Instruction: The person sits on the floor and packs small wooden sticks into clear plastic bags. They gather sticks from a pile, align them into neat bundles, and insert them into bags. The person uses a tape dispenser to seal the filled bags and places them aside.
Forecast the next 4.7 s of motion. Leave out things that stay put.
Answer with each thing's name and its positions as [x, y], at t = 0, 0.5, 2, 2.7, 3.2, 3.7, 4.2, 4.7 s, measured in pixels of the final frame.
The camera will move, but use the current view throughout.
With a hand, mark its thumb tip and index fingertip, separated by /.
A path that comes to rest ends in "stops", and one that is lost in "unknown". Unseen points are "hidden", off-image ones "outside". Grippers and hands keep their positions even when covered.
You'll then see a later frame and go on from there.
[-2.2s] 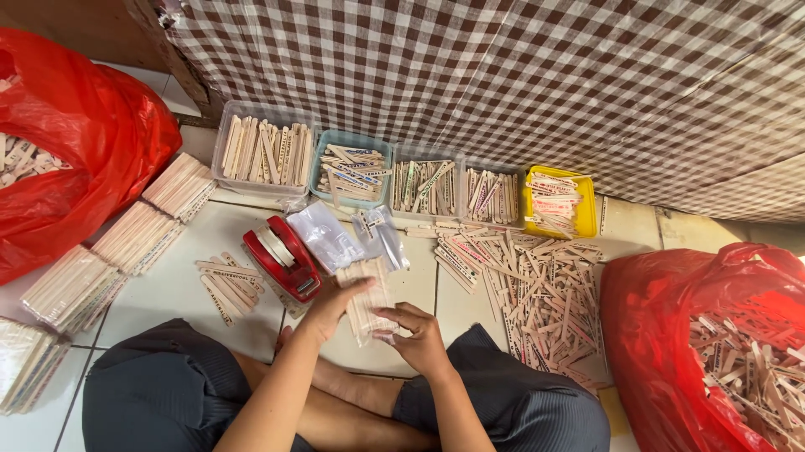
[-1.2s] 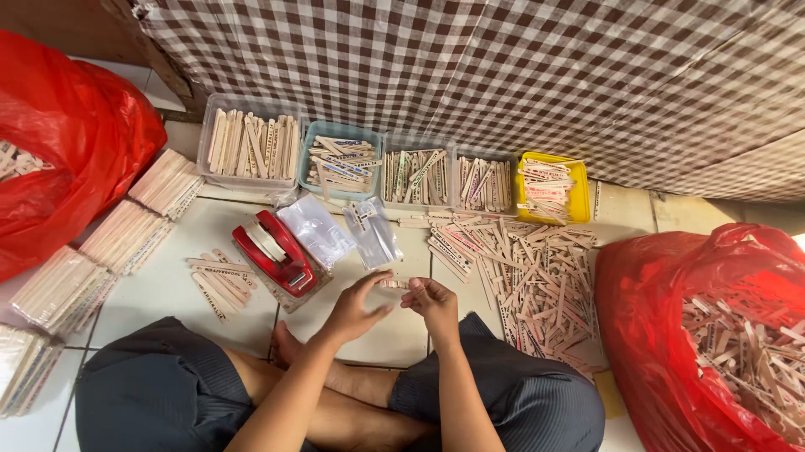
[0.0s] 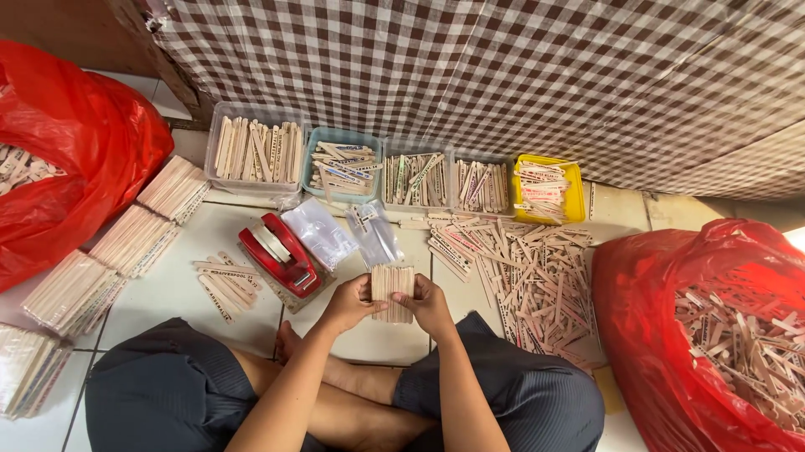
left hand: [391, 307]/[385, 278] [391, 306]/[385, 296] [393, 292]/[392, 286] [395, 291]/[397, 290] [393, 294]/[392, 284] [391, 288]/[390, 277] [393, 295]/[391, 285] [396, 297]/[396, 289]
right hand: [391, 295]/[396, 284] [393, 283]/[400, 275] [386, 290]/[389, 280] [385, 292]/[396, 289] [393, 305]/[402, 279] [390, 288]/[394, 280] [392, 285]/[396, 284] [406, 286]/[397, 288]

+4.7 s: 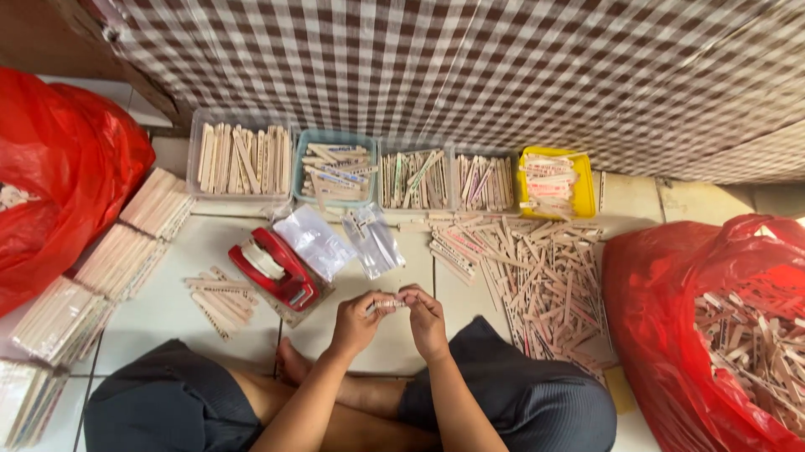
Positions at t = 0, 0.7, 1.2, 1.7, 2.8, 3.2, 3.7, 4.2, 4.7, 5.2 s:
clear plastic bag of wooden sticks: [389, 304] [390, 298] [392, 287] [394, 312] [395, 265] [357, 281] [361, 281] [359, 279] [349, 284] [343, 279]
single wooden stick: hidden hidden hidden hidden hidden [449, 254] [450, 241] [383, 320] [378, 316] [373, 317]
left hand: [396, 306]/[395, 298] [376, 289]/[388, 289] [373, 284]/[381, 281] [375, 273]/[380, 278] [377, 286]/[368, 269] [348, 262]/[350, 262] [359, 265]/[353, 260] [365, 273]/[360, 266] [365, 276]/[353, 267] [358, 271]/[345, 263]
right hand: [406, 295]/[397, 298] [411, 288]/[389, 288] [408, 291]/[392, 286] [397, 290]/[394, 289] [417, 266]/[424, 262] [446, 261]/[450, 249] [452, 251]/[452, 249] [391, 334]/[391, 330] [386, 328]/[389, 320] [381, 333]/[379, 321]

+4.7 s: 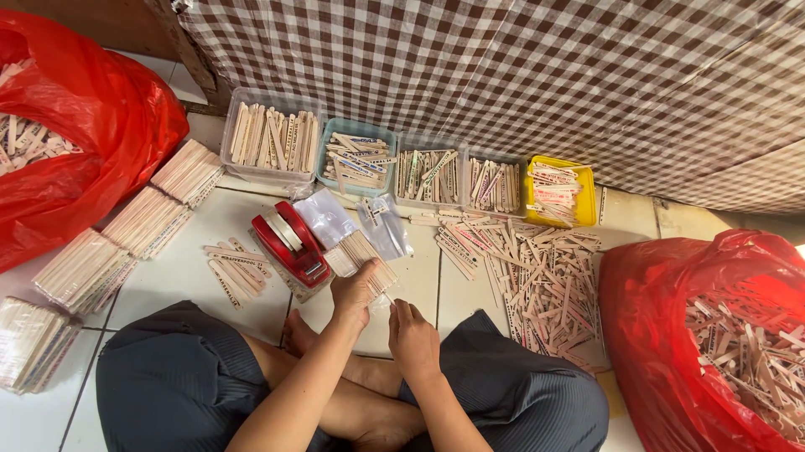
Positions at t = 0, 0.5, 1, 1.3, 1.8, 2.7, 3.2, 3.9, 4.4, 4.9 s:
left hand: [377, 260]/[365, 252] [372, 254]/[359, 247] [372, 255]/[365, 251] [380, 255]/[360, 247] [380, 255]/[360, 246] [378, 253]/[367, 248] [389, 266]/[377, 258] [401, 267]/[393, 273] [377, 255]/[366, 254] [392, 270]/[386, 277]
right hand: [392, 311]/[395, 304] [389, 313]/[387, 302] [391, 302]/[387, 307] [393, 301]/[389, 310] [390, 304]/[390, 311] [390, 303]/[395, 310] [386, 314]/[391, 319] [391, 307]/[394, 316] [396, 325]/[401, 332] [391, 317]/[393, 321]

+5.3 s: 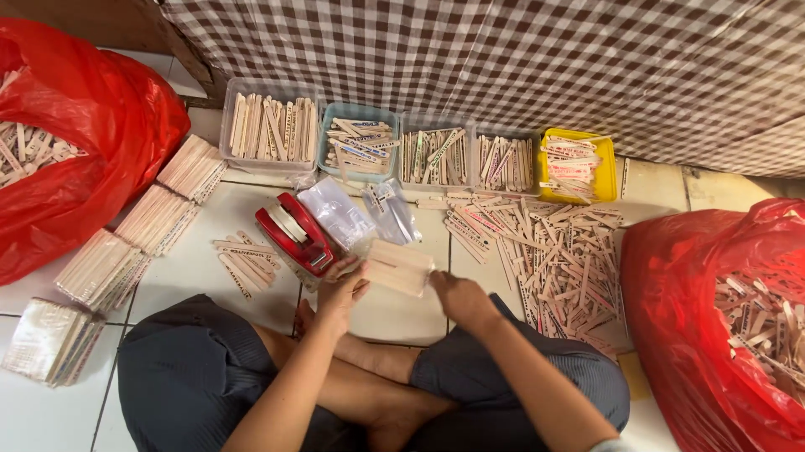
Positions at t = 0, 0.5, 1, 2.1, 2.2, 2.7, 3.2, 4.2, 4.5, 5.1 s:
clear plastic bag of wooden sticks: [398, 267] [402, 271] [399, 270] [399, 272] [400, 273] [406, 291] [411, 293] [406, 258] [405, 251] [404, 289]
left hand: [369, 262]/[357, 258] [397, 289]/[411, 268] [400, 290]/[415, 270] [405, 286]/[394, 274] [410, 280]/[404, 271] [416, 309]/[407, 287] [421, 276]/[415, 272] [406, 254]/[406, 257] [407, 247]/[405, 252] [405, 268]/[395, 266]
right hand: [442, 288]/[436, 285] [448, 278]/[446, 278] [440, 281]/[441, 284] [431, 256]/[438, 249] [435, 258]/[429, 249] [413, 271]/[417, 269] [415, 265]/[419, 269] [407, 255]/[411, 256] [414, 251]/[409, 245] [423, 300]/[409, 285]

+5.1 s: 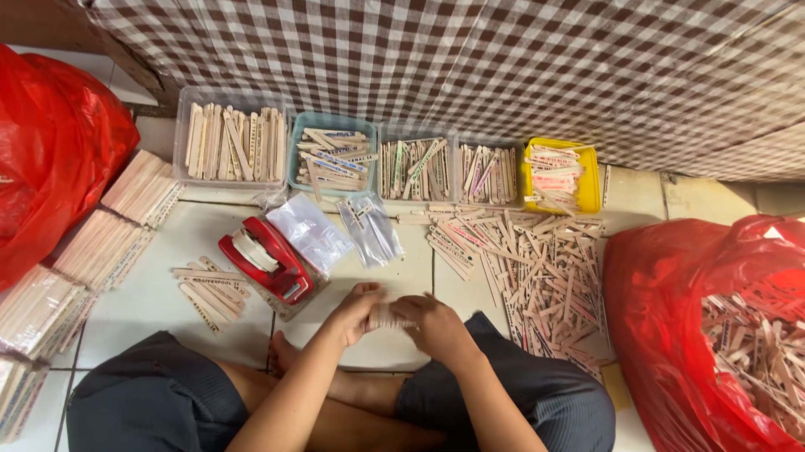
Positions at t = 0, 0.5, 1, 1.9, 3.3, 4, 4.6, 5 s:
clear plastic bag of wooden sticks: [387, 314] [397, 293] [398, 288] [397, 291] [390, 282] [386, 302] [390, 287] [388, 292]
left hand: [387, 289]/[377, 285] [403, 295]/[404, 290] [403, 294]/[406, 282] [403, 295]/[408, 280] [392, 292]/[386, 302] [370, 301]/[354, 267] [381, 293]/[372, 282] [378, 297]/[381, 294]
right hand: [408, 327]/[393, 313] [408, 301]/[410, 286] [411, 301]/[414, 287] [405, 301]/[409, 291] [384, 314]/[387, 302] [400, 291]/[411, 271] [403, 292]/[413, 279] [400, 293]/[397, 290]

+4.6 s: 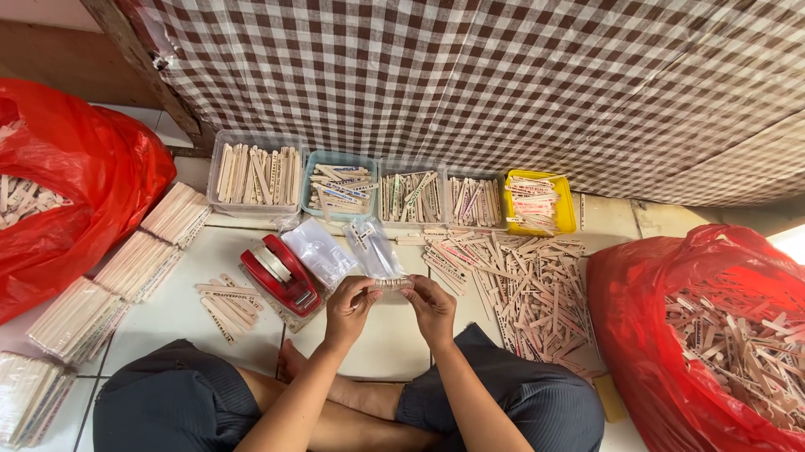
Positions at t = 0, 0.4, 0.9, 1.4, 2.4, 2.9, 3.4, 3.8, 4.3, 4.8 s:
clear plastic bag of wooden sticks: [390, 286] [388, 292] [386, 285] [390, 283] [357, 276] [196, 288] [204, 278] [246, 279] stops
left hand: [382, 291]/[374, 280] [379, 295]/[382, 292] [377, 293]/[370, 270] [375, 288]/[377, 284] [354, 267]/[352, 263] [179, 280]/[177, 281] [187, 270]/[188, 269] [243, 279]/[242, 273] [240, 287]/[240, 279] [234, 283]/[239, 275]
right hand: [402, 291]/[410, 279] [399, 294]/[396, 291] [397, 288]/[396, 277] [406, 286]/[404, 286] [375, 263]/[380, 248] [304, 294]/[305, 293] [320, 309]/[324, 312] [268, 291]/[272, 244] [252, 274]/[278, 230] [251, 279]/[270, 244]

